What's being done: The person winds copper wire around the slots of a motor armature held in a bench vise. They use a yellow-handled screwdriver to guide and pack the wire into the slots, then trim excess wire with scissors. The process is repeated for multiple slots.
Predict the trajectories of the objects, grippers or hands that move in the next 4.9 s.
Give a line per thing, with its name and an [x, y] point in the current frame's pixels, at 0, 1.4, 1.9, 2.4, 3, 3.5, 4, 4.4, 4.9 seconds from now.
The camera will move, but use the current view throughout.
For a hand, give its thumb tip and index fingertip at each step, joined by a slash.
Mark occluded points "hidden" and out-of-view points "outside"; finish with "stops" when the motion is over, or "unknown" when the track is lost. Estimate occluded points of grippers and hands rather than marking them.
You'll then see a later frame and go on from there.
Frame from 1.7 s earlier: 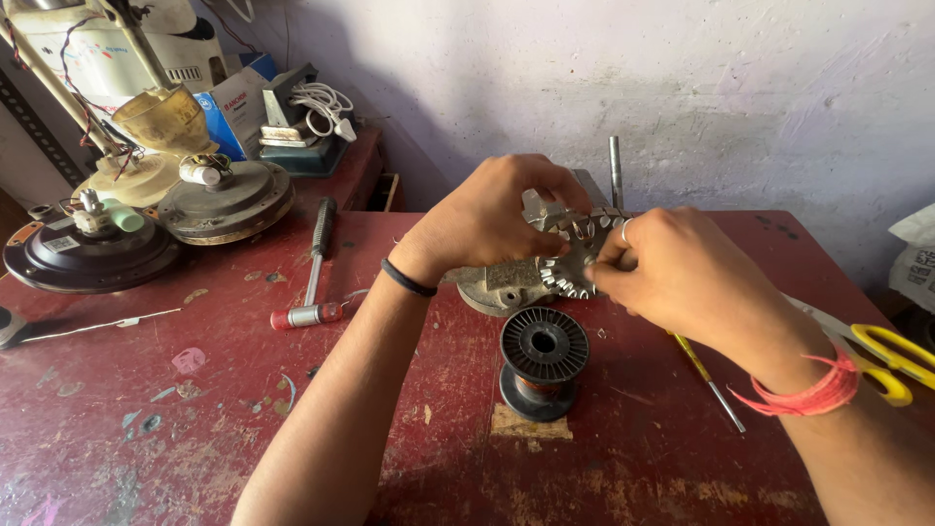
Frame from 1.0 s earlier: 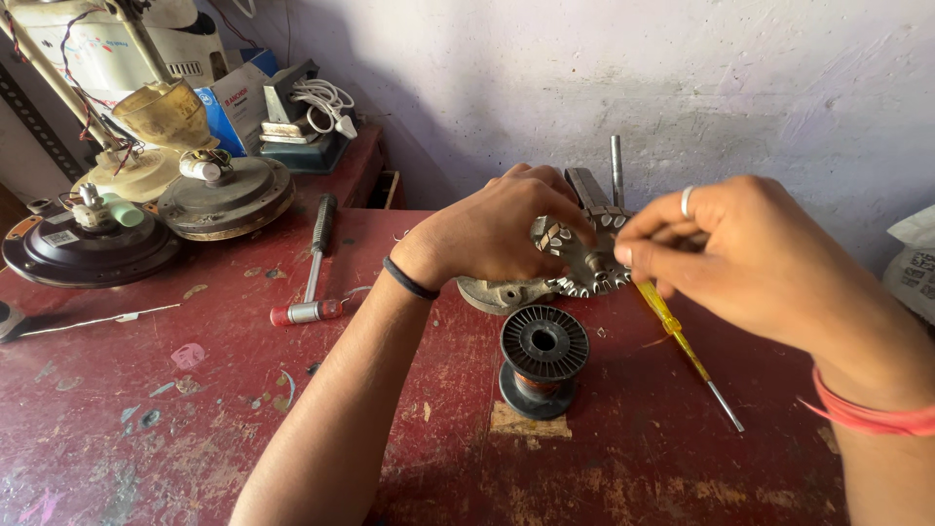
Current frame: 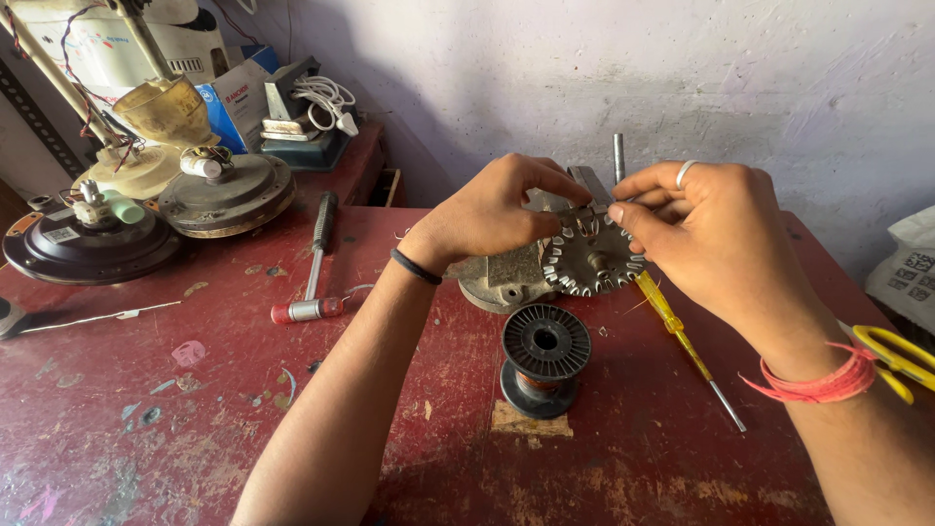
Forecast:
yellow-handled screwdriver: [684, 340] [684, 340] [684, 340] [684, 340] [684, 340] [684, 340] [684, 340] [684, 341] [745, 309]
thin copper wire strand: [605, 209] [606, 242] [591, 234] [592, 233] [588, 232] [583, 228] [612, 238] [633, 275] [631, 274]
left hand: [565, 226]/[594, 200] [550, 245]/[578, 210] [546, 236]/[583, 210] [568, 193]/[583, 175] [564, 201]/[582, 185] [579, 193]/[582, 182] [585, 195]/[585, 184] [573, 197]/[580, 187] [573, 204]/[580, 189]
right hand: [617, 212]/[614, 198] [611, 245]/[613, 240] [600, 243]/[598, 226] [597, 246]/[600, 236] [592, 241]/[595, 228] [587, 232]/[591, 229] [629, 232]/[647, 221] [664, 311]/[694, 303] [712, 287]/[716, 277]

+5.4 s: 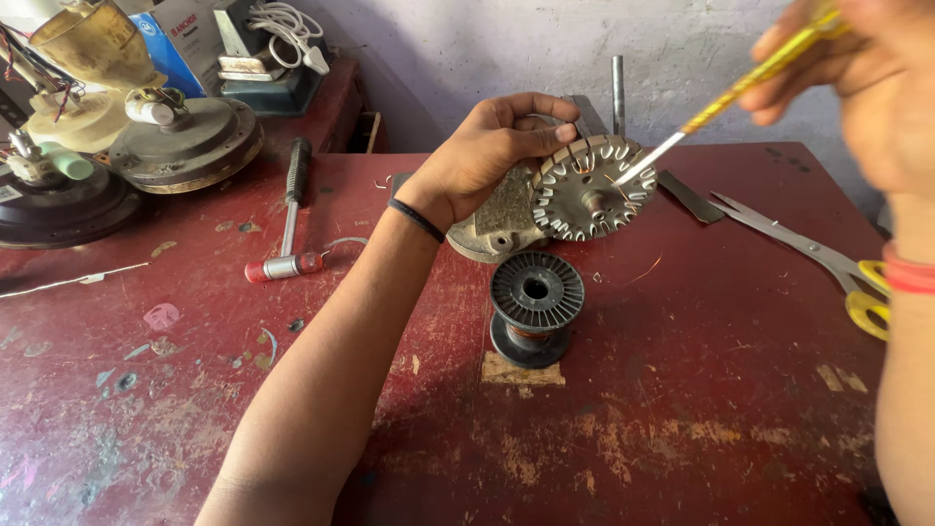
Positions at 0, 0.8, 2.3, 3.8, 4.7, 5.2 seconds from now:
yellow-handled screwdriver: [745, 83] [707, 77] [802, 133] [729, 322] stops
thin copper wire strand: [628, 205] [620, 206] [633, 212] [614, 212] [625, 237] [638, 241]
left hand: [569, 134]/[578, 117] [571, 127]/[584, 114] [576, 138]/[578, 126] [580, 183]/[582, 160] [574, 183]/[584, 156] [581, 181]/[583, 160]
right hand: [851, 10]/[798, 63] [775, 41]/[744, 66] [792, 90]/[792, 93] [640, 223]/[663, 209] [646, 253]/[637, 249] [655, 260]/[661, 266]

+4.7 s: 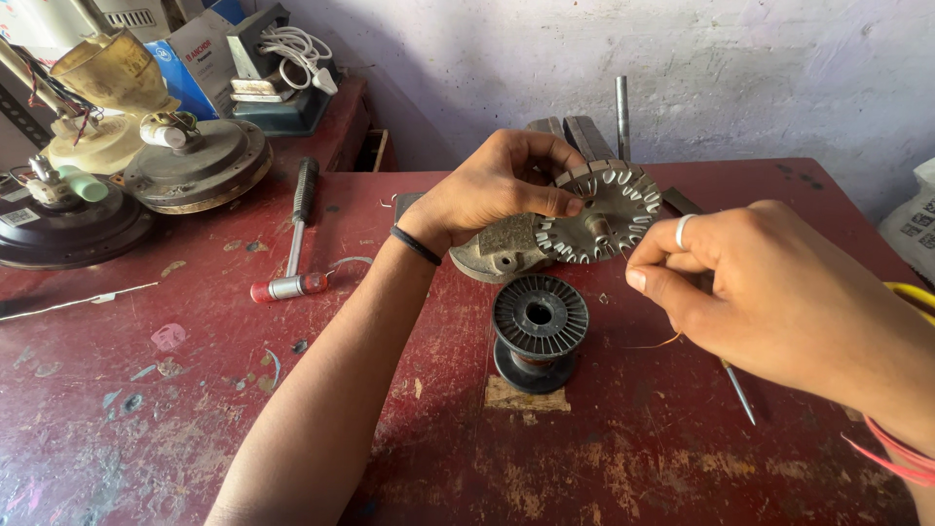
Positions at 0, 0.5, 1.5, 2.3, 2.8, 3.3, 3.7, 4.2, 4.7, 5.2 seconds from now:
thin copper wire strand: [628, 266] [642, 270] [633, 291] [595, 283] [612, 275] [596, 283] [580, 298] [593, 281] [581, 280] [561, 284]
left hand: [575, 210]/[586, 182] [583, 208]/[585, 186] [588, 208]/[579, 185] [583, 209]/[583, 188] [585, 207]/[578, 187] [585, 204]/[577, 185] [582, 219]/[577, 190] [575, 218]/[572, 191] stops
right hand: [650, 285]/[641, 279] [660, 292]/[666, 298] [643, 306]/[661, 315] [582, 255]/[588, 252] [619, 220]/[615, 225] [597, 279]/[598, 288] [586, 379]/[598, 382] [620, 215]/[618, 147] [604, 201]/[591, 168] [601, 201]/[588, 179]

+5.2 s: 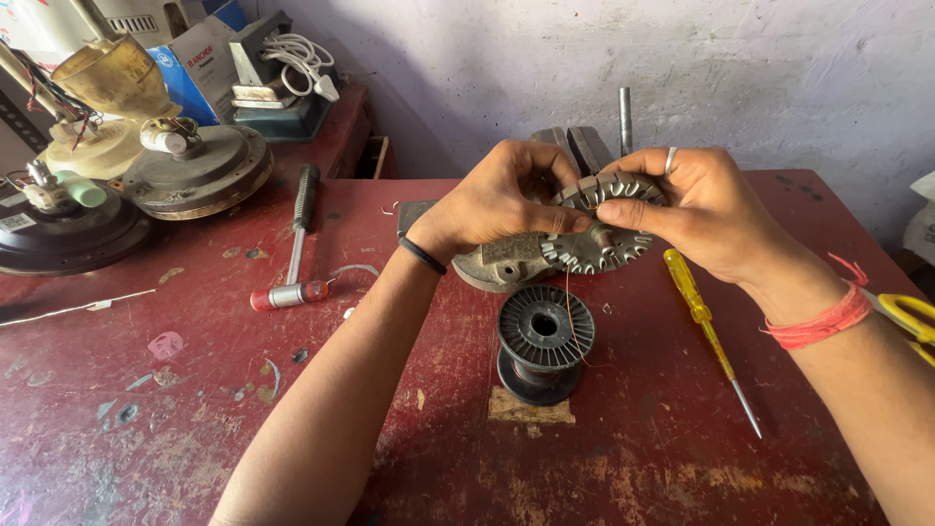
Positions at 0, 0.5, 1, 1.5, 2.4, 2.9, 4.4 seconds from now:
thin copper wire strand: [568, 295] [566, 296] [573, 295] [602, 284] [619, 352] [634, 343] [587, 205]
left hand: [581, 228]/[573, 204] [580, 225]/[575, 203] [573, 199]/[584, 187] [565, 195]/[593, 170] [601, 213]/[604, 159] [576, 264]/[624, 254] [582, 175]/[596, 160]
right hand: [609, 213]/[595, 190] [609, 213]/[595, 192] [600, 245]/[628, 266] [595, 294]/[608, 306] [640, 383]/[669, 387] [637, 371]/[657, 370] [596, 227]/[599, 215]

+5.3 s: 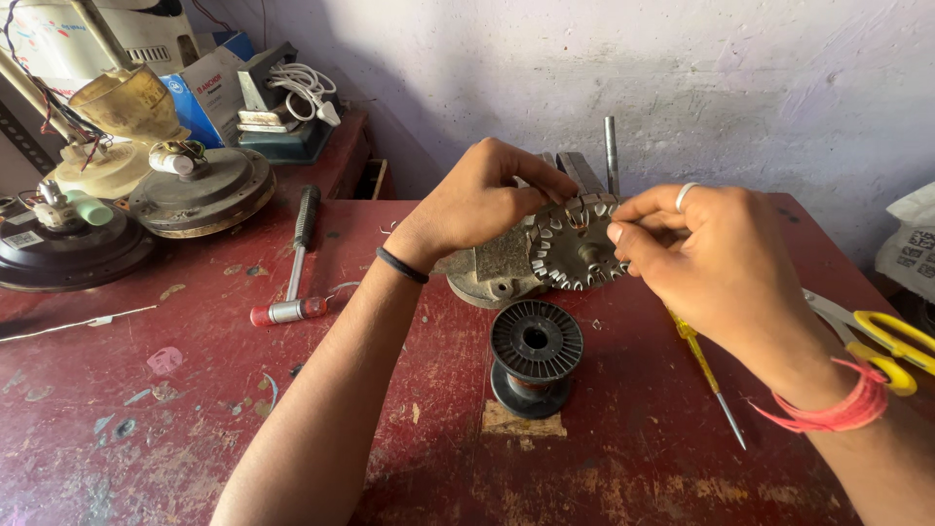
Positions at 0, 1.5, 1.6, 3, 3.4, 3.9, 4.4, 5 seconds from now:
thin copper wire strand: [606, 224] [620, 271] [616, 272] [602, 240] [591, 241] [608, 264] [612, 261] [607, 274]
left hand: [541, 201]/[575, 189] [527, 209]/[569, 199] [522, 208]/[568, 190] [577, 231]/[561, 200] stops
right hand: [621, 236]/[616, 221] [628, 288]/[640, 302] [619, 288]/[633, 297] [608, 241]/[608, 240] [597, 249]/[599, 235] [614, 269]/[611, 258] [615, 260]/[616, 260] [611, 279]/[605, 280]

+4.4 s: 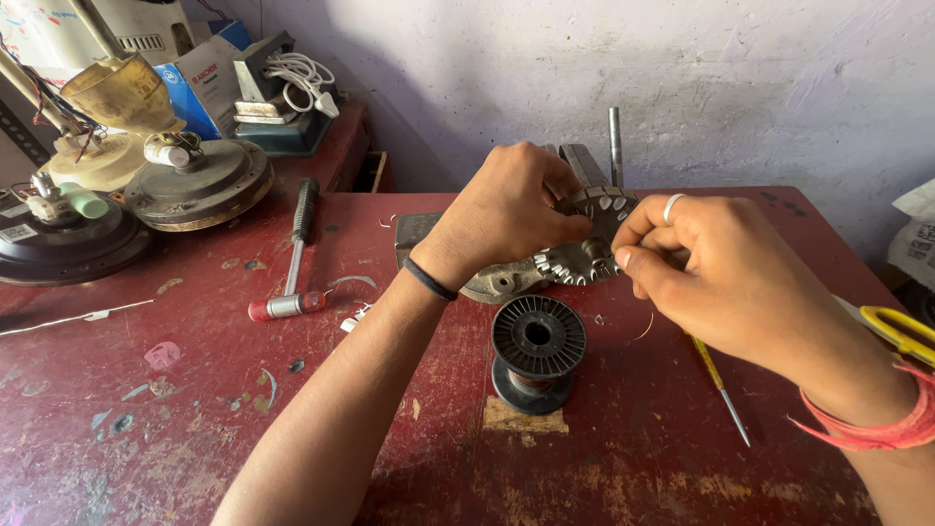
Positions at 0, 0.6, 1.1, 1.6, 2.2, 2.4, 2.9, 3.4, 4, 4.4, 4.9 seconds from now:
thin copper wire strand: [617, 259] [612, 272] [617, 308] [599, 284] [590, 236] [591, 240] [591, 263] [590, 309] [601, 264] [602, 269] [653, 267]
left hand: [583, 227]/[571, 201] [583, 226]/[573, 201] [581, 226]/[572, 198] [593, 217]/[582, 197] [563, 219]/[594, 162] [582, 232]/[602, 175] [582, 224]/[597, 185] [572, 231]/[604, 164] [553, 275]/[589, 253] [571, 250]/[571, 202] [579, 381]/[518, 323]
right hand: [621, 259]/[621, 258] [616, 278]/[610, 278] [629, 321]/[631, 334] [589, 304]/[606, 292] [591, 253]/[594, 241] [596, 243]/[595, 243] [595, 270]/[600, 273] [592, 324]/[598, 324] [620, 274]/[608, 267] [609, 284]/[607, 263] [654, 269]/[637, 227]

